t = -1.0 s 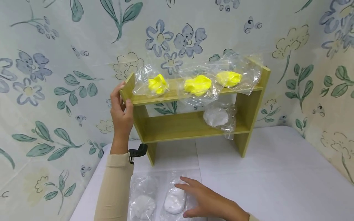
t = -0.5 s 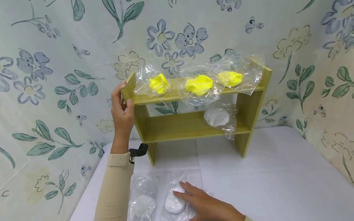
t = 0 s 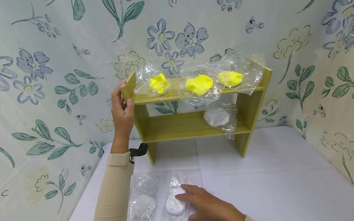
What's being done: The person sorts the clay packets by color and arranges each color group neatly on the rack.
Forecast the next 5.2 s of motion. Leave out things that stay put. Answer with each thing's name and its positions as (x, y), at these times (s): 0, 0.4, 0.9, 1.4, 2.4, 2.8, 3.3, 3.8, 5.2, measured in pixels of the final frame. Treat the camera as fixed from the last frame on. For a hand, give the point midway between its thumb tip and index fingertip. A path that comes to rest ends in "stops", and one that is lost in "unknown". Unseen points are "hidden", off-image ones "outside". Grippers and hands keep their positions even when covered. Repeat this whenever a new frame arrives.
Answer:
white clay packet in clear plastic: (176, 201) (176, 204) (175, 208) (175, 209) (182, 183) (184, 170) (185, 143) (180, 129) (190, 126)
right hand: (185, 210) (186, 208) (186, 210) (188, 209) (196, 183) (199, 172) (200, 147) (194, 131) (203, 129)

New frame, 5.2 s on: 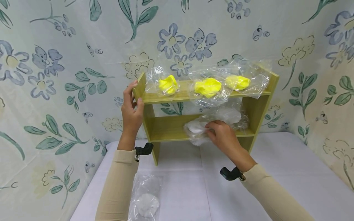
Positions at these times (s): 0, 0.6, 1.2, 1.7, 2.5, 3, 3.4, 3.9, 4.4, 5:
white clay packet in clear plastic: (147, 204) (147, 204) (147, 204) (147, 204) (147, 204) (147, 204) (148, 204) (148, 204) (150, 202) (153, 198)
right hand: (209, 130) (204, 135) (180, 158) (166, 173) (155, 189) (153, 201) (153, 207) (157, 208) (159, 202) (166, 196)

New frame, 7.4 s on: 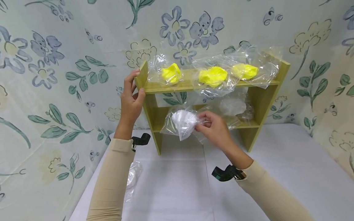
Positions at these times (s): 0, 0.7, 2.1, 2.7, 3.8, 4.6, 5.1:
white clay packet in clear plastic: (183, 122) (197, 113) (191, 117) (188, 119) (184, 121) stops
right hand: (199, 123) (210, 112) (206, 112) (205, 114) (180, 133) (151, 158) (141, 166)

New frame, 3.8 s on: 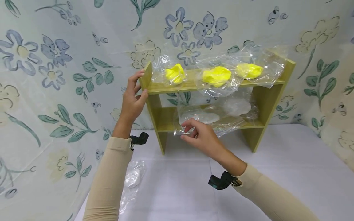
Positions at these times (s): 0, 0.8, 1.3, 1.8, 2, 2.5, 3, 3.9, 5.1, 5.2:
white clay packet in clear plastic: (133, 179) (133, 179) (133, 179) (133, 179) (133, 179) (133, 179) (133, 174) (134, 174) (137, 175) (139, 175)
right hand: (184, 133) (155, 158) (145, 165) (142, 172) (143, 174) (139, 179) (138, 180) (144, 178) (150, 173) (151, 172)

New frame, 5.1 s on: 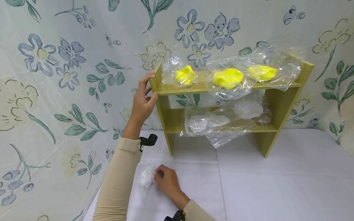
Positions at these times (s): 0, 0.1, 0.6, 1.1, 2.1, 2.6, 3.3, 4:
white clay packet in clear plastic: (147, 176) (149, 176) (158, 174) (167, 169) (185, 121) (181, 113) (178, 113) hidden
right hand: (157, 174) (159, 173) (168, 168) (179, 164) (201, 119) (194, 109) (189, 109) unknown

